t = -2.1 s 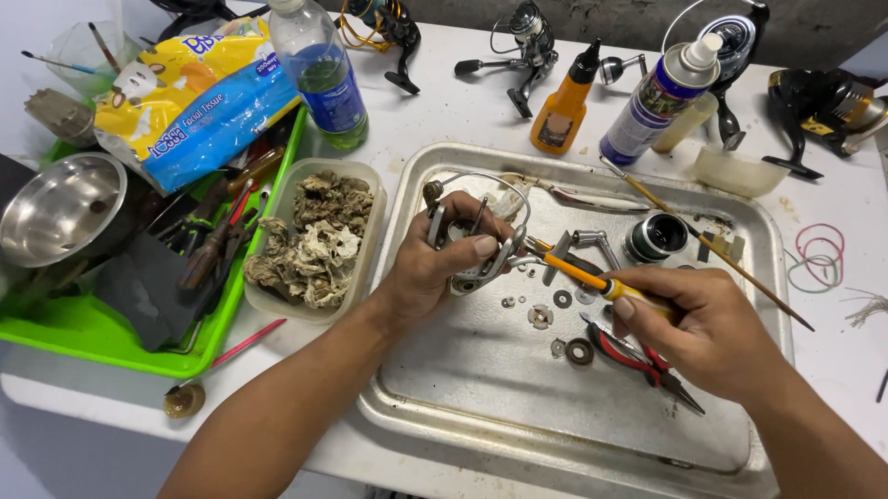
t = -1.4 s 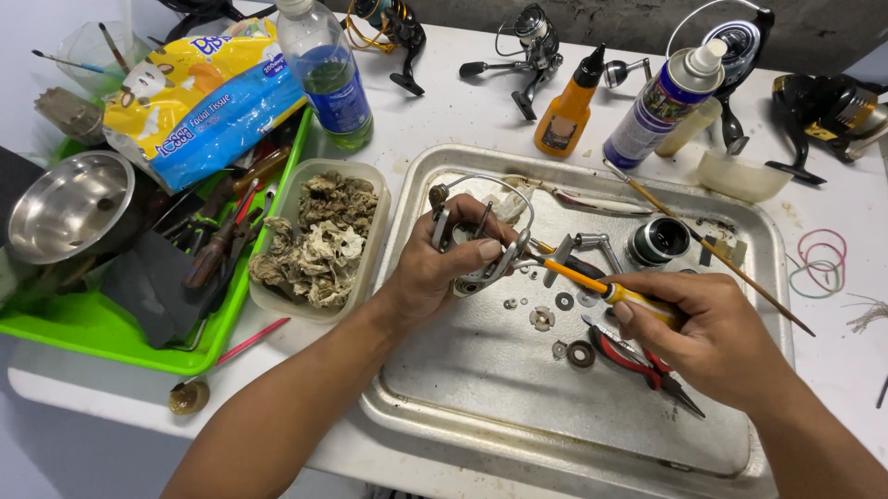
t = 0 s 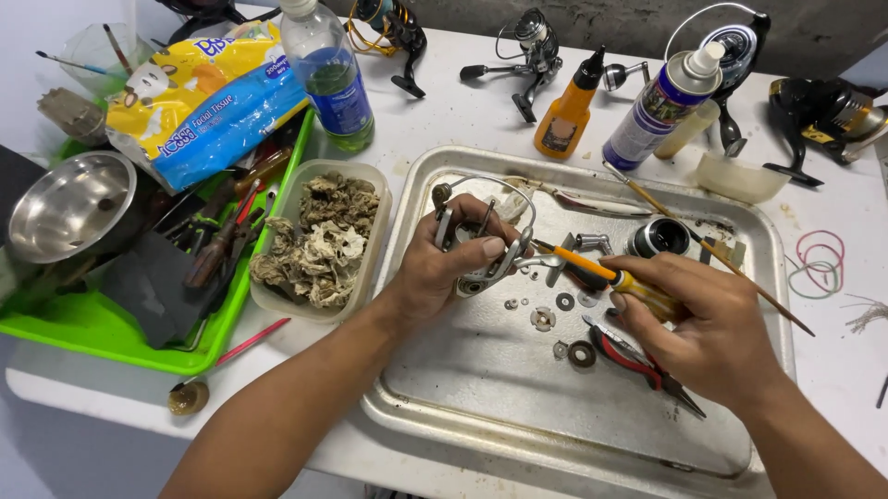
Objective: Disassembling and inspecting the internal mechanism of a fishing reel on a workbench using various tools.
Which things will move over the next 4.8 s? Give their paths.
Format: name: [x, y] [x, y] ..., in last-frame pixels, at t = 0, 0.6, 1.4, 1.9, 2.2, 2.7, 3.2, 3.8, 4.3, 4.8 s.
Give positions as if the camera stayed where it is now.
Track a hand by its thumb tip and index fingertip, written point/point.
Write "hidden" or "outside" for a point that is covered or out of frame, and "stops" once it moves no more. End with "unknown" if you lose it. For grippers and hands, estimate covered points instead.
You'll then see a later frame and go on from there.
yellow and orange screwdriver: [615, 279] [609, 296] [609, 287] [608, 296] [614, 278] [606, 279] [606, 293] [610, 277] [607, 281] [608, 290]
right hand: [621, 298]/[607, 262] [612, 316]/[600, 298] [606, 309]/[599, 274] [608, 317]/[594, 300] [626, 273]/[613, 260] [615, 298]/[607, 265] [618, 301]/[603, 321] [609, 294]/[612, 265] [606, 302]/[599, 267] [608, 307]/[600, 281]

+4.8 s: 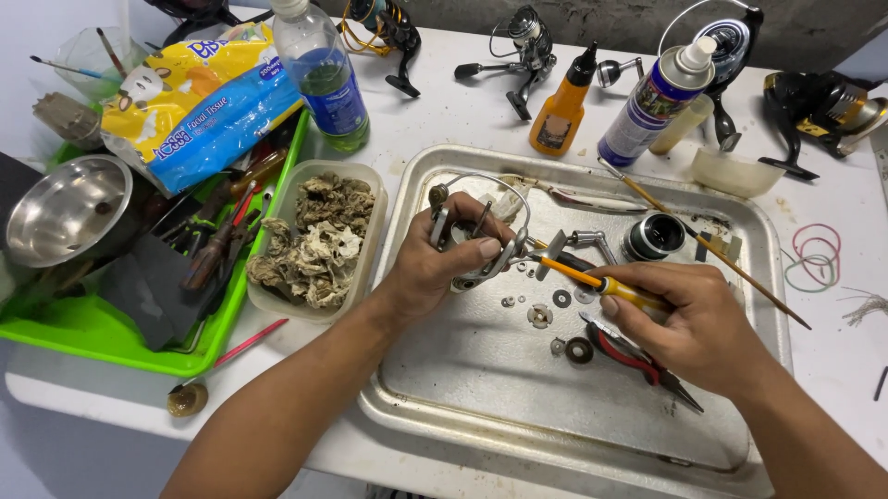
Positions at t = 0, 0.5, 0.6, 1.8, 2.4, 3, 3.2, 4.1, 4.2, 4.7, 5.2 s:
silver fishing reel body: [475, 255] [476, 255] [479, 258] [515, 278] [517, 280] [508, 274] [490, 259] [335, 192] [331, 193] [324, 192] [461, 243]
yellow and orange screwdriver: [604, 286] [611, 272] [626, 275] [601, 306] [601, 300] [619, 292] [645, 273] [542, 263] [536, 244] [435, 233] [666, 245]
curved metal bail wire: [493, 179] [496, 181] [499, 184] [543, 223] [542, 224] [535, 217] [512, 194] [316, 84] [310, 84] [306, 80] [483, 165]
left hand: [494, 249]/[493, 230] [498, 247]/[497, 231] [502, 251]/[502, 236] [555, 293]/[549, 272] [559, 297]/[551, 277] [547, 281]/[537, 262] [521, 256]/[513, 242] [343, 156]/[341, 144] [339, 158]/[339, 144] [339, 170]/[331, 155] [488, 234]/[484, 222]
right hand: [603, 303]/[595, 277] [623, 264]/[637, 273] [640, 270]/[648, 265] [565, 318]/[566, 292] [571, 306]/[568, 291] [580, 296]/[581, 284] [607, 271]/[601, 263] [554, 285]/[541, 260] [527, 259]/[524, 241] [409, 254]/[411, 252] [609, 252]/[608, 232]

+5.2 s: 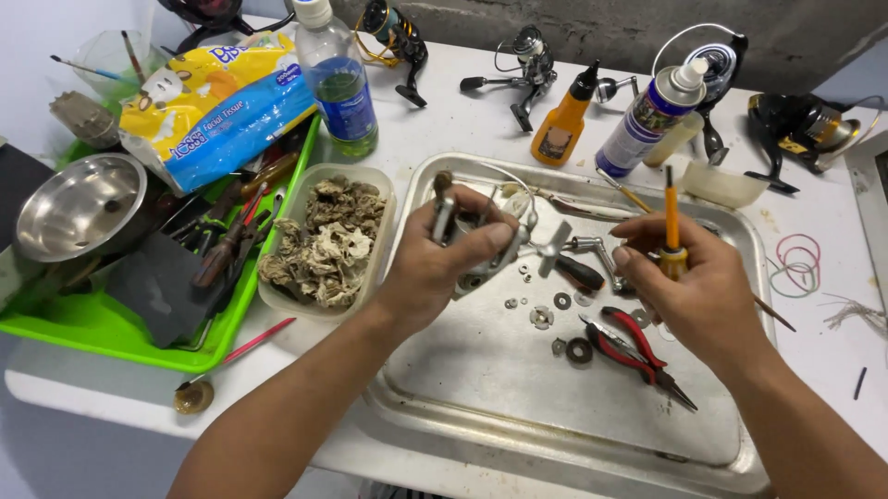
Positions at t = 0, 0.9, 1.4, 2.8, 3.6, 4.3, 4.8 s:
silver fishing reel body: [479, 245] [531, 309] [558, 340] [554, 332] [566, 328] [566, 329] [566, 337]
yellow and orange screwdriver: [673, 249] [633, 342] [625, 333] [626, 321] [659, 350] [643, 347] [651, 316]
curved metal bail wire: [501, 171] [572, 264] hidden hidden [575, 269] [576, 277] [588, 289]
left hand: [506, 237]/[501, 226] [564, 312]/[553, 294] [587, 354]/[579, 327] [590, 353]/[583, 325] [596, 349]/[580, 305] [596, 354]/[581, 308] [575, 316]/[567, 296]
right hand: [618, 256]/[617, 237] [603, 322]/[582, 321] [579, 322]/[575, 268] [586, 307]/[586, 281] [616, 310]/[619, 300] [601, 307]/[609, 293] [598, 300]/[604, 275]

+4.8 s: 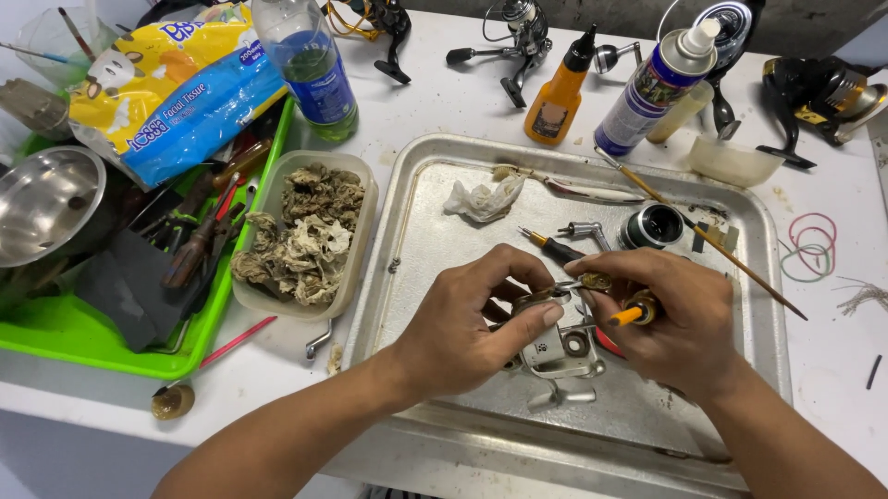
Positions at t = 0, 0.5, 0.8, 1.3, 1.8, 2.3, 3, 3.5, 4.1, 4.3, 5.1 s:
silver fishing reel body: [548, 335] [547, 327] [546, 325] [545, 324] [545, 321] [546, 322] [550, 328] [542, 314] [519, 280] [517, 286] [523, 289]
yellow and orange screwdriver: [638, 312] [632, 301] [632, 302] [632, 301] [631, 303] [623, 302] [626, 316] [629, 314] [628, 324] [632, 316] [606, 347]
curved metal bail wire: [572, 284] [573, 274] [573, 273] [573, 272] [572, 272] [571, 273] [567, 285] [572, 281] [567, 253] [570, 257] [567, 265]
left hand: [557, 314]/[549, 292] [551, 300]/[553, 285] [550, 300]/[553, 276] [553, 300]/[560, 279] [550, 301]/[554, 284] [552, 300]/[552, 279] [556, 309]/[561, 287] [557, 306]/[558, 275] [540, 294]/[528, 217] [560, 328]/[539, 220] [560, 329]/[542, 243]
right hand: [582, 294]/[588, 268] [577, 286]/[590, 260] [577, 285]/[592, 256] [581, 280]/[595, 258] [579, 281]/[590, 255] [584, 283]/[592, 257] [578, 291]/[589, 272] [585, 287]/[601, 267] [576, 312]/[580, 287] [583, 314]/[579, 298] [590, 302]/[578, 277]

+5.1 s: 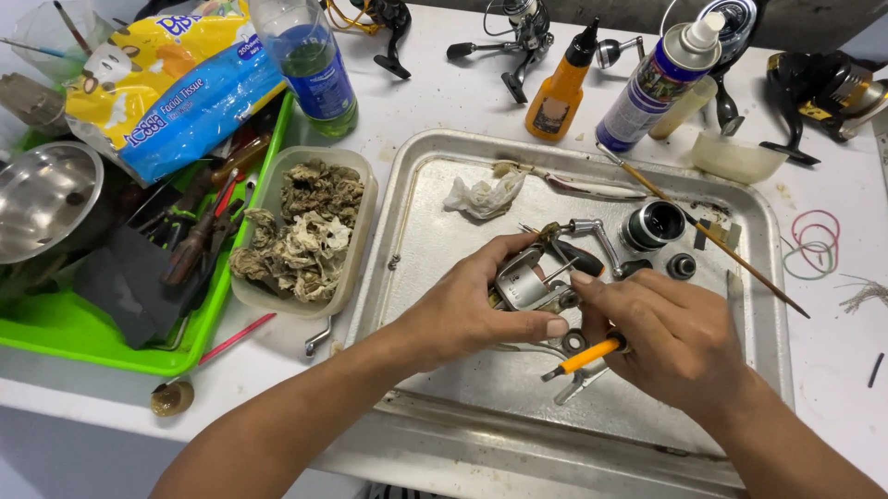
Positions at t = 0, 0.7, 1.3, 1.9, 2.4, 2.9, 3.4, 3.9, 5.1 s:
silver fishing reel body: [524, 287] [532, 291] [525, 302] [523, 288] [522, 286] [509, 275] [437, 221] [395, 198] [445, 240]
yellow and orange screwdriver: [608, 347] [613, 363] [591, 391] [654, 310] [624, 298] [659, 268] [670, 240] [537, 301] [535, 356]
curved metal bail wire: [569, 263] [589, 270] [604, 246] [591, 229] [587, 230] [606, 197] [630, 171] [475, 270] [414, 406]
left hand: [561, 328]/[543, 240] [565, 334]/[549, 240] [553, 349]/[543, 247] [559, 336]/[524, 231] [553, 330]/[522, 236] [548, 321]/[515, 202] [441, 233]/[453, 152] [365, 184]/[397, 121] [426, 230]/[458, 162]
right hand: [592, 300]/[579, 276] [586, 327]/[580, 294] [594, 323]/[561, 334] [600, 304]/[604, 285] [576, 299]/[578, 315] [612, 261]/[608, 279] [630, 225]/[624, 243] [501, 314]/[512, 338] [593, 337]/[604, 315]

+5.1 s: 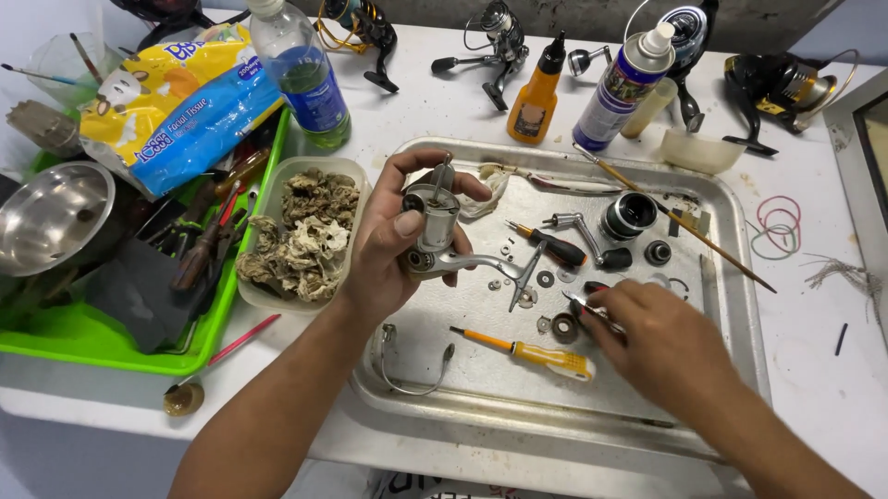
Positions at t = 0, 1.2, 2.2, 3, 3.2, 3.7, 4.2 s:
silver fishing reel body: [437, 230] [444, 218] [449, 241] hidden hidden hidden [453, 264]
metal tweezers: [597, 313] [546, 208] [515, 221] [561, 231] [557, 236] [550, 245] [591, 211]
left hand: [420, 220]/[446, 162] [475, 238]/[444, 188] [465, 265]/[462, 190] [527, 277]/[537, 269] [529, 276]/[536, 277] [530, 286]/[536, 293] [509, 256]/[492, 256]
right hand: [581, 322]/[590, 303] [553, 238]/[548, 214] [517, 232]/[519, 223] [561, 252]/[555, 242] [556, 257]/[547, 247] [547, 265]/[542, 257] [581, 236]/[585, 213]

